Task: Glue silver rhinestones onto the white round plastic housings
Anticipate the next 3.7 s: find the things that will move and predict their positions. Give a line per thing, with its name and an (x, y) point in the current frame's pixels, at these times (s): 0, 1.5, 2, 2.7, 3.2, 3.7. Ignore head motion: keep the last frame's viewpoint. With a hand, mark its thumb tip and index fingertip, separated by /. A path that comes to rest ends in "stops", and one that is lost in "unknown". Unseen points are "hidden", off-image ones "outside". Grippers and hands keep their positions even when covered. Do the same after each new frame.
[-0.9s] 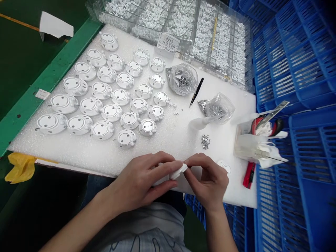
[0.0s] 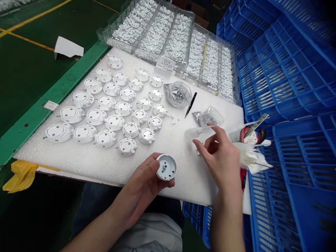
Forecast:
white round plastic housing: (166, 167) (173, 168) (174, 168) (174, 168) (174, 168) (171, 165)
translucent glue bottle: (196, 134) (222, 172) (224, 173) (223, 173) (224, 173) (237, 143)
left hand: (163, 160)/(168, 164) (173, 157)/(173, 168) (174, 157)/(174, 168) (175, 158)/(175, 167) (176, 158)/(175, 168) (168, 153)/(169, 168)
right hand: (196, 141)/(203, 131) (211, 162)/(220, 181) (210, 164)/(220, 183) (209, 164)/(219, 183) (209, 165)/(219, 183) (247, 148)/(224, 146)

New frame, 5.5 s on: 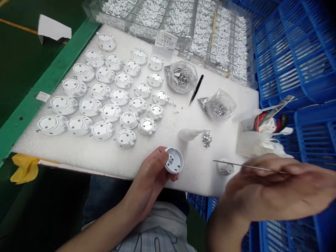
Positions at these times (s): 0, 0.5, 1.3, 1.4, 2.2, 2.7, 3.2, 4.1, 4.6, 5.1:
white round plastic housing: (174, 160) (175, 163) (175, 161) (176, 162) (177, 163) (178, 163) (182, 165) (180, 169) (178, 172) (171, 164)
thin metal rod: (252, 167) (209, 159) (278, 176) (313, 183) (281, 156) stops
left hand: (169, 148)/(173, 163) (177, 152)/(177, 163) (174, 150)/(177, 160) (175, 151)/(177, 160) (177, 152)/(179, 161) (177, 151)/(183, 157) (186, 162)/(188, 158) (176, 177)/(191, 163) (176, 173)/(182, 169) (167, 163)/(175, 162)
right hand: (333, 175)/(293, 168) (250, 160)/(233, 166) outside/(324, 200) outside (278, 170)/(268, 167) (194, 159)/(188, 160) (187, 165)/(188, 163) (188, 170)/(190, 166) (185, 171)/(188, 167) (189, 137)/(192, 130)

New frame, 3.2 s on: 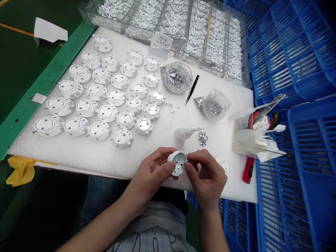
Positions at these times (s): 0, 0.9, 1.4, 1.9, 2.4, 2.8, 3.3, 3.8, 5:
white round plastic housing: (177, 163) (175, 168) (174, 170) (167, 163) stops
translucent glue bottle: (185, 134) (185, 134) (185, 134) (188, 133) (226, 138) (225, 157) (220, 160) stops
left hand: (180, 160)/(183, 156) (172, 175)/(186, 161) (172, 171)/(177, 167) (163, 162)/(170, 160) stops
right hand: (183, 163)/(183, 162) (183, 169)/(185, 164) (181, 170)/(183, 165) (184, 136)/(187, 129) (234, 135)/(213, 140) (228, 141)/(223, 163) (215, 147)/(220, 172) stops

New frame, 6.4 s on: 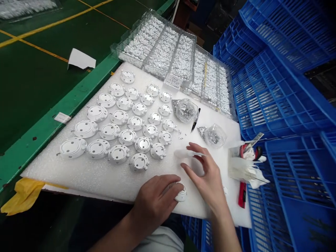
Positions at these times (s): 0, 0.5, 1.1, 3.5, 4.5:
white round plastic housing: (179, 192) (178, 193) (181, 196) (186, 208) (185, 207)
left hand: (169, 187)/(183, 189) (170, 187)/(183, 189) (177, 191)/(188, 190) (185, 202)/(198, 195) (189, 206)/(197, 196)
right hand: (184, 162)/(189, 146) (189, 135)/(184, 136) (218, 167)/(217, 169) (295, 198)/(315, 200) unknown

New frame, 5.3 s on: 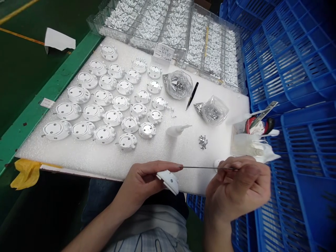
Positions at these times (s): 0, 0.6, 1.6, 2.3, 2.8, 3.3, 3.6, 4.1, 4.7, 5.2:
white round plastic housing: (169, 182) (164, 179) (174, 186) (168, 181) (169, 183) (172, 173) (172, 167) (170, 167) (169, 169) (169, 170)
thin metal rod: (213, 168) (271, 156) stops
small silver rhinestone: (181, 167) (176, 164) (184, 171) (182, 163) (182, 161) (190, 171) (181, 174) hidden hidden hidden
left hand: (176, 180)/(181, 169) (169, 174)/(175, 166) (178, 184)/(186, 175) (174, 178)/(181, 170) (177, 180)/(182, 170) (170, 170)/(179, 170) (172, 164)/(176, 166) (169, 164)/(175, 166) (168, 169)/(174, 170) (169, 170)/(174, 170)
right hand: (255, 162)/(236, 173) outside (184, 172)/(183, 172) (186, 165)/(182, 163) (183, 166)/(183, 162) (192, 172)/(192, 173) (184, 176)/(183, 177) (180, 174)/(177, 175) (179, 175)/(177, 179) (179, 173)/(177, 179)

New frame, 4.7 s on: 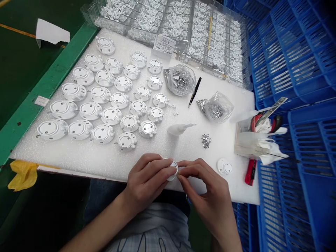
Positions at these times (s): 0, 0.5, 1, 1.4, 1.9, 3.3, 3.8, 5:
white round plastic housing: (171, 170) (170, 171) (171, 171) (172, 172) (171, 173) (170, 172) (176, 180) (174, 175)
left hand: (170, 171)/(176, 171) (171, 171)/(175, 171) (172, 172)/(176, 171) (172, 171)/(175, 171) (173, 175)/(176, 175) (173, 175)/(175, 174) (175, 183)/(175, 181) (172, 178)/(177, 174)
right hand: (181, 176)/(179, 180) (181, 174)/(179, 180) (182, 175)/(178, 179) (184, 178)/(181, 178) (182, 177)/(179, 182) (180, 177)/(179, 181) (192, 175)/(190, 174) (185, 180)/(184, 176)

